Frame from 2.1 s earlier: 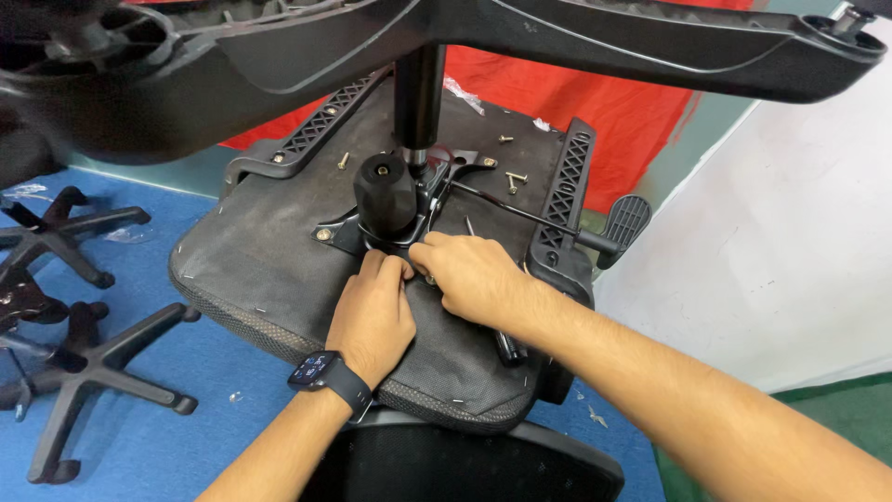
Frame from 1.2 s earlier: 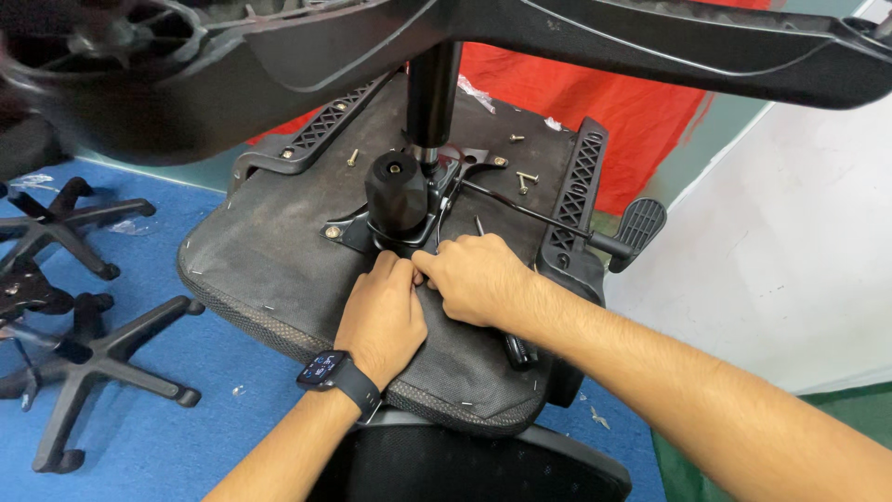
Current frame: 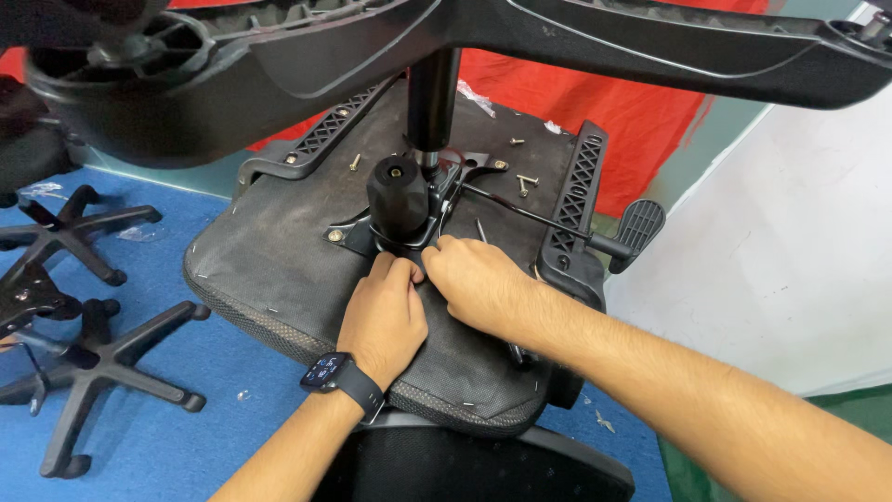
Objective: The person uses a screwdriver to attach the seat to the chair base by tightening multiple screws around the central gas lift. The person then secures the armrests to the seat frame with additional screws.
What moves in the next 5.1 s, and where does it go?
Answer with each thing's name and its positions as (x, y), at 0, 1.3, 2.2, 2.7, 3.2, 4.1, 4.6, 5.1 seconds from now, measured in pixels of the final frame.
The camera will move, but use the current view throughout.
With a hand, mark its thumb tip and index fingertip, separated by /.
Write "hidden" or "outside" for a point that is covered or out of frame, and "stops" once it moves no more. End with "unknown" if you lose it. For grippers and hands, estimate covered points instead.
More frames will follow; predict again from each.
right hand: (460, 293)/(440, 270) (435, 299)/(441, 270) (448, 295)/(446, 273) (449, 295)/(442, 274) (457, 303)/(448, 270) (431, 286)/(442, 270) (443, 304)/(443, 284) (439, 295)/(448, 283)

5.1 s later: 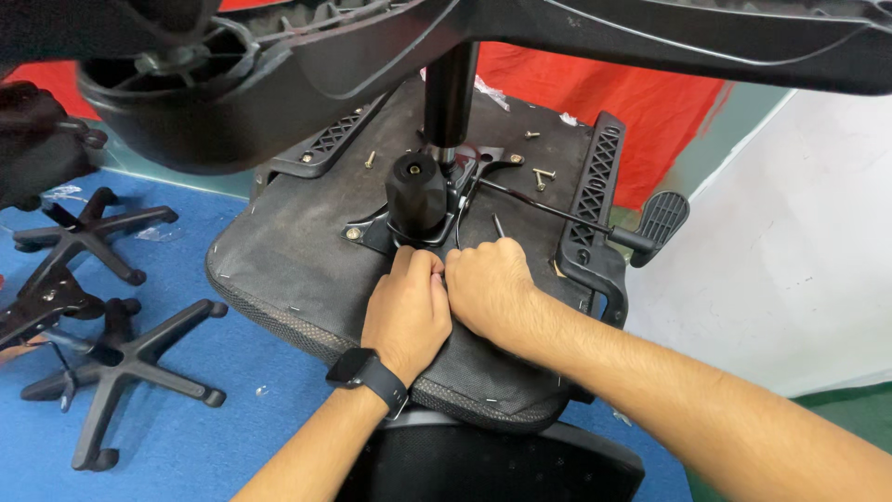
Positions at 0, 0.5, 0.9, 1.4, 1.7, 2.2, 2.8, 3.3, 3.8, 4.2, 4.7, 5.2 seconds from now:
right hand: (459, 289)/(467, 278) (479, 297)/(463, 265) (460, 284)/(470, 275) (465, 292)/(464, 271) (457, 284)/(471, 278) (464, 285)/(464, 270) (472, 292)/(466, 268) (483, 293)/(472, 267) (457, 296)/(464, 277) (459, 295)/(484, 295) (467, 291)/(465, 272) (475, 304)/(461, 281)

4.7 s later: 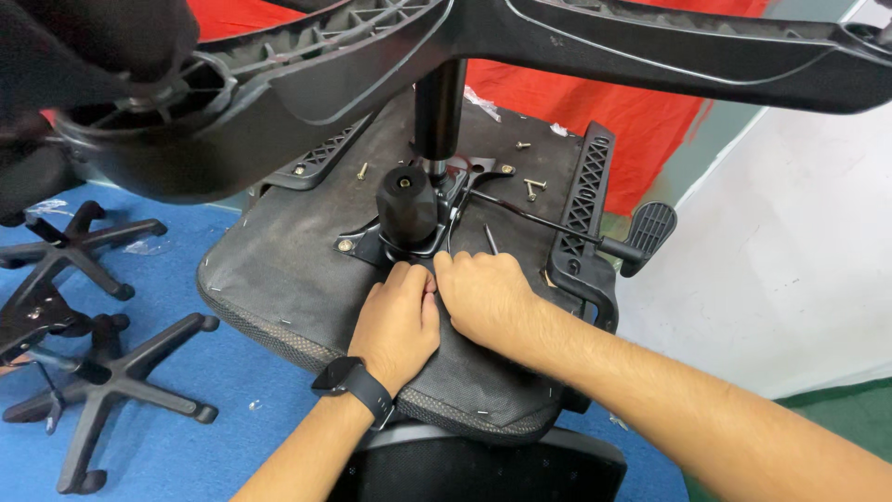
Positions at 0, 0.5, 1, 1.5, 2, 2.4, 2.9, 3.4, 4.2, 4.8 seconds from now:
black-handled screwdriver: (492, 240) (492, 240) (492, 240) (492, 240) (492, 240) (526, 262) (525, 259) (497, 250) (474, 227) (460, 230)
left hand: (431, 295)/(429, 286) (432, 293)/(429, 285) (431, 294)/(430, 285) (431, 295)/(429, 285) (432, 295)/(430, 284) (447, 302)/(445, 285) (441, 299)/(447, 282) (437, 296)/(445, 281) (439, 299)/(446, 283) (452, 293)/(444, 289)
right hand: (459, 296)/(457, 277) (468, 310)/(453, 286) (458, 293)/(456, 275) (463, 292)/(461, 279) (459, 310)/(499, 268) (532, 285)/(552, 248) (535, 284)/(516, 242) (499, 258)/(520, 232) (482, 213)/(466, 184) (444, 177)/(449, 160)

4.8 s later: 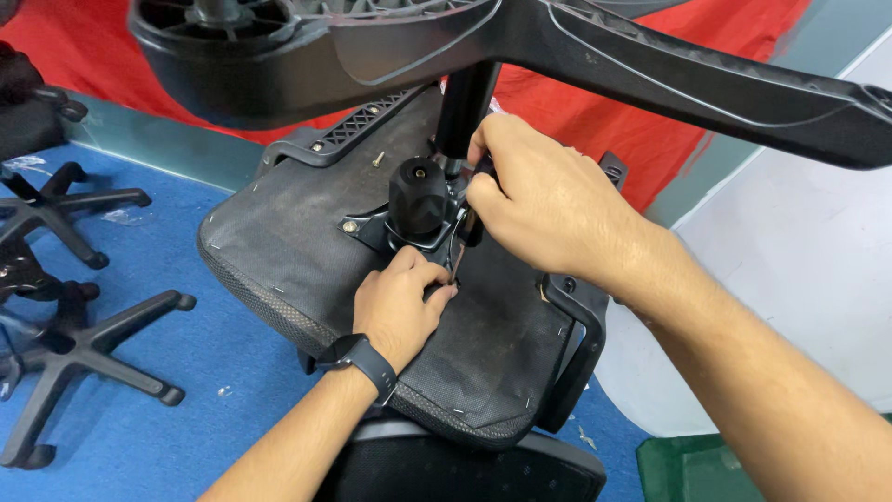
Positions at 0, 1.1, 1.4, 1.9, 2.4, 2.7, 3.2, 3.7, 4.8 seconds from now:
black-handled screwdriver: (471, 227) (464, 231) (459, 237) (457, 241) (460, 240) (459, 245) (465, 237) (471, 234) (470, 231)
right hand: (470, 170)/(475, 155) (448, 183)/(473, 168) (452, 175)/(464, 160) (458, 183)/(469, 165) (462, 179)/(475, 167) (435, 188)/(464, 176) (451, 185)/(485, 173) (465, 170)/(491, 164) (458, 172)/(481, 163)

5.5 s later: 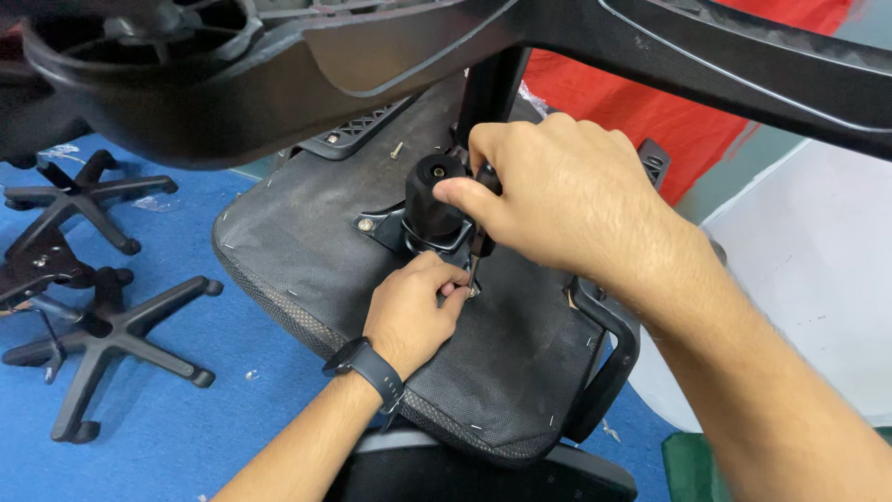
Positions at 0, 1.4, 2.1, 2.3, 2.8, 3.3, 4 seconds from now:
black-handled screwdriver: (481, 237) (443, 174) (486, 230) (498, 226) (496, 241) (515, 281) hidden
right hand: (453, 196)/(501, 185) (436, 181)/(448, 156) (483, 160)/(488, 153) (487, 168)/(527, 179) (463, 183)/(520, 176) (488, 212)/(519, 195) (473, 201)/(508, 175)

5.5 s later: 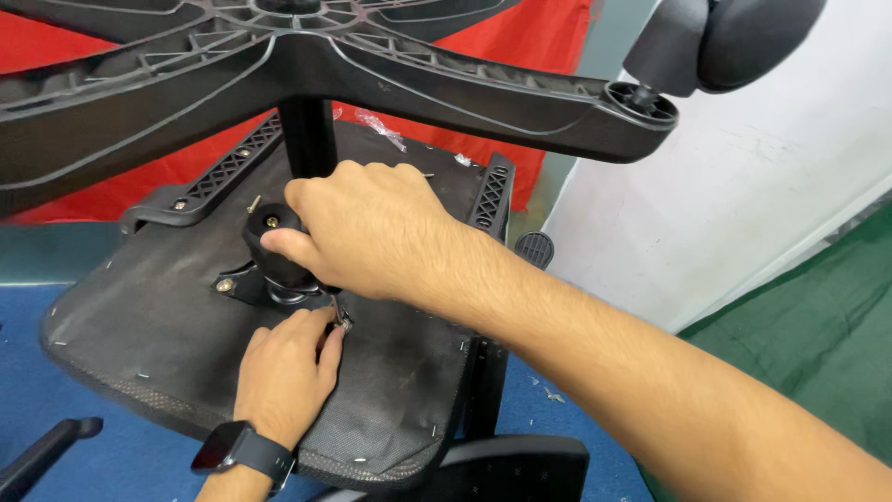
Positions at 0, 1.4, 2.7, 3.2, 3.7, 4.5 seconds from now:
black-handled screwdriver: (334, 297) (314, 291) (306, 299) (319, 307) (332, 286) (337, 314)
right hand: (275, 240)/(325, 231) (271, 241)/(309, 226) (281, 251)/(287, 226) (271, 222)/(288, 197) (288, 209)/(326, 198) (291, 238)/(301, 219)

